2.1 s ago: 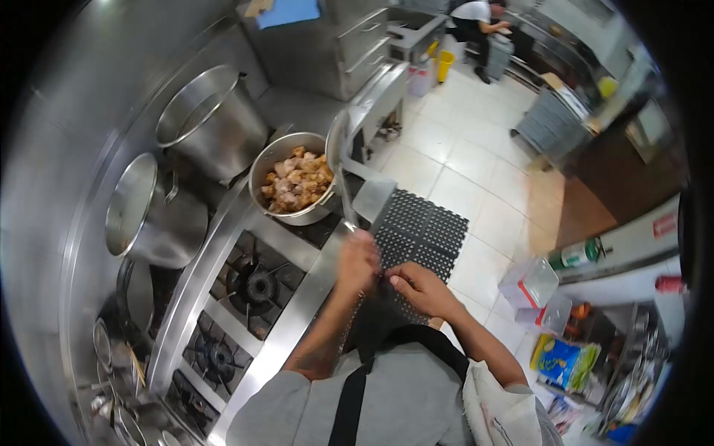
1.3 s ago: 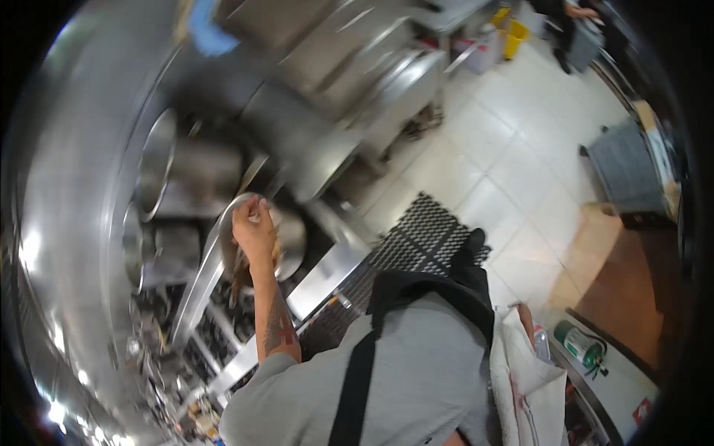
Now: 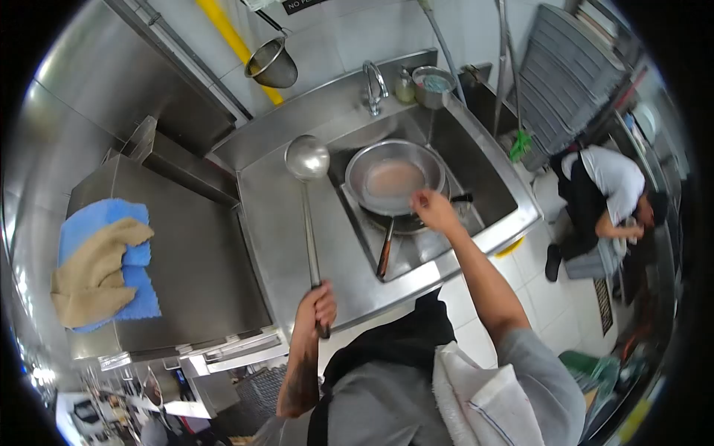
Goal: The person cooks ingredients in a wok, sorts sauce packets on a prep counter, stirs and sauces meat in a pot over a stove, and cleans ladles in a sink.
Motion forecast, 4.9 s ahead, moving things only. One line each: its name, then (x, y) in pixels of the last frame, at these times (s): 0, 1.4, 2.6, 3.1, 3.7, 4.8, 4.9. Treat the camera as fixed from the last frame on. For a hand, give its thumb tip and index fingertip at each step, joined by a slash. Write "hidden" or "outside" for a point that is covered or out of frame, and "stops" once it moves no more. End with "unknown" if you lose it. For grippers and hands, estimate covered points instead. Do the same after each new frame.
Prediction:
long steel ladle with wooden grip: (309, 223) (423, 162) (433, 189) (414, 169) (403, 267) outside outside
left hand: (323, 288)/(327, 289) (435, 192)/(441, 193) (450, 200)/(451, 210) (435, 212)/(438, 207) (432, 341)/(435, 319) outside outside
right hand: (413, 200)/(415, 197) (388, 101)/(388, 102) (391, 94)/(391, 93) (378, 104)/(381, 106) (399, 143)/(398, 143) (392, 327)/(389, 320) (373, 330)/(370, 326)

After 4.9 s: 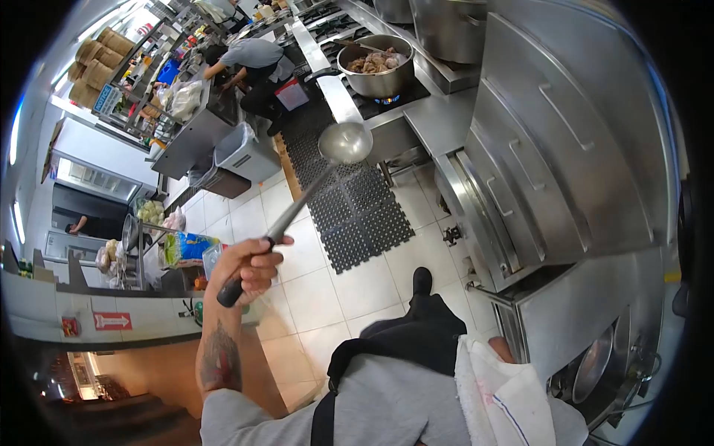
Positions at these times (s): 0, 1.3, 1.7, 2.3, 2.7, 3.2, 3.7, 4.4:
long steel ladle with wooden grip: (305, 198) (367, 34) (399, 98) (520, 375) (537, 390) (586, 386) (608, 400) (610, 412)
left hand: (262, 242)/(289, 242) (346, 77)/(371, 82) (367, 141)/(382, 148) (403, 368)/(415, 371) (491, 383)/(495, 374) (556, 395)/(556, 393) (594, 413)/(591, 409) (598, 426)/(596, 422)
right hand: (487, 352)/(489, 348) (335, 83)/(343, 86) (362, 165)/(368, 167) (397, 351)/(413, 353) (440, 392)/(455, 389) (542, 423)/(544, 422) (637, 354)/(636, 355) (629, 354)/(630, 355)

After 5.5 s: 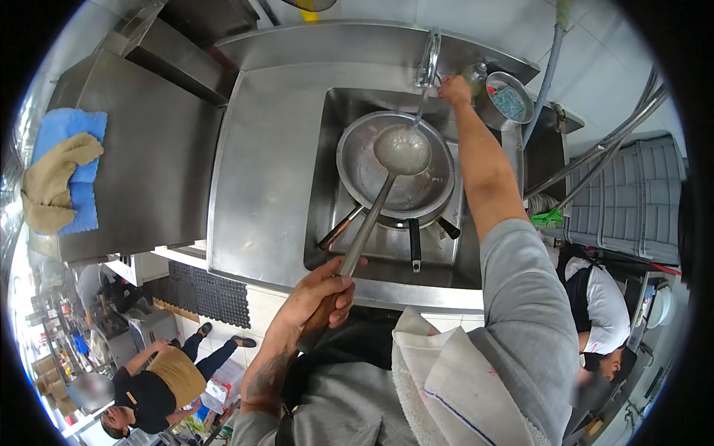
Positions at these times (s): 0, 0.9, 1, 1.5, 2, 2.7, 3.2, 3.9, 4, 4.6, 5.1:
long steel ladle with wooden grip: (374, 212) (199, 360) (164, 395) (153, 415) (116, 368) (77, 303) (59, 303) (82, 241) (85, 238) (70, 256) (60, 269)
steel cooking spoon with wooden handle: (96, 235) (96, 235) (96, 235) (96, 235) (96, 235) (96, 235) (96, 235) (96, 235) (97, 236) (109, 232) (104, 221)
chrome faucet handle: (438, 79) (420, 93) (420, 93) (420, 93) (420, 93) hidden hidden hidden hidden hidden hidden
left hand: (348, 277)/(364, 261) (268, 359)/(286, 339) (246, 376)/(261, 357) (185, 411)/(191, 400) (122, 378)/(126, 372) (96, 303)/(97, 300) (88, 290)/(90, 283) (83, 258)/(80, 253) (87, 250)/(87, 247) (95, 272)/(96, 266) (100, 273)/(101, 269)
right hand: (442, 81)/(445, 81) (446, 103)/(439, 102) (427, 125)/(422, 125) (239, 302)/(237, 291) (221, 305)/(223, 298) (126, 295)/(127, 289) (94, 303)/(95, 299) (121, 251)/(122, 247) (123, 249)/(125, 244) (93, 249)/(92, 240) (85, 235)/(87, 235)

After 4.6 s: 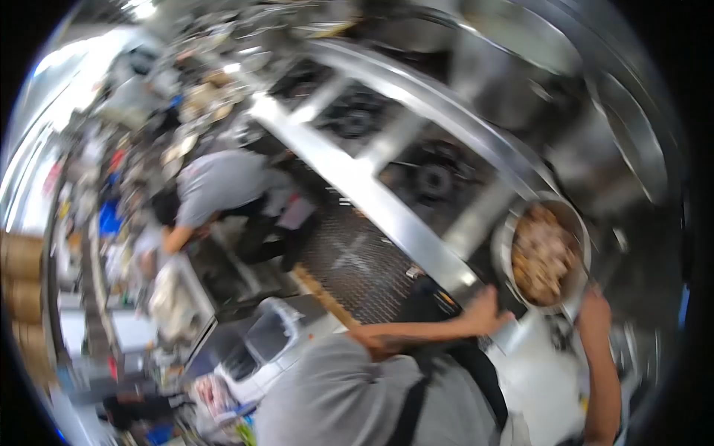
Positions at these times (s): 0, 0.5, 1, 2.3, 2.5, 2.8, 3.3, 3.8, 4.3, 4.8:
long steel ladle with wooden grip: (614, 296) (603, 308) stops
steel cooking spoon with wooden handle: (587, 279) (581, 246) (590, 245) (578, 275) (586, 260) (594, 247) (581, 250) (561, 271) (593, 274) (539, 301)
metal pot of meat with black handle: (543, 254) (541, 250) (543, 252) (538, 241) (539, 242) (540, 244) (539, 246) (536, 242) (539, 243) (540, 246)
left hand: (510, 309)/(494, 285) (500, 310)/(491, 296) (500, 321)/(494, 301) (482, 280)/(477, 265) (485, 281)/(479, 267) (488, 292)/(480, 276) (495, 290)/(488, 275) (494, 292)/(489, 277) (488, 293)/(483, 278) (494, 307)/(492, 293)
right hand: (588, 296)/(594, 279) (600, 261)/(601, 264) (606, 264)/(607, 265) (594, 294)/(593, 309) (609, 289)/(612, 296) (607, 278)/(608, 276) (601, 260)/(604, 259) (577, 287)/(578, 289) (613, 315)/(619, 313) (545, 332)/(554, 321)

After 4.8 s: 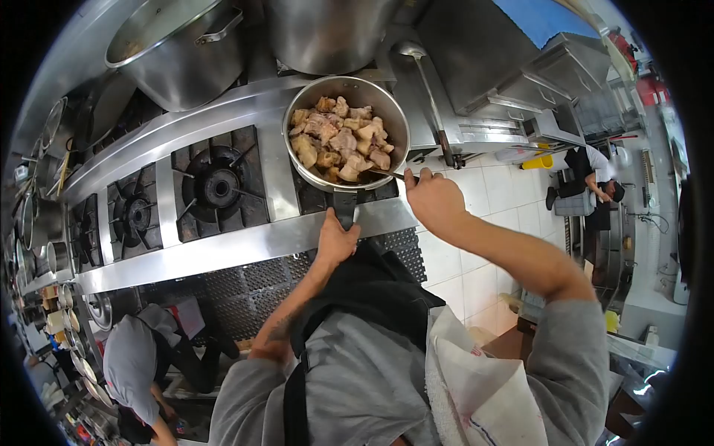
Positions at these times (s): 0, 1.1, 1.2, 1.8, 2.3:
long steel ladle with wooden grip: (432, 105) (432, 105) (434, 101) (440, 35) (617, 38)
steel cooking spoon with wooden handle: (388, 174) (380, 144) (380, 144) hidden hidden
metal pot of meat with black handle: (346, 135) (330, 135) stops
left hand: (357, 223)/(344, 215) (468, 172)/(458, 179) (460, 138)/(461, 155) (492, 40)/(491, 43) (624, 113)/(616, 94)
right hand: (419, 191)/(416, 175) (503, 233)/(505, 217) (513, 253)/(517, 240) (538, 245)/(537, 237) (562, 190)/(560, 186)

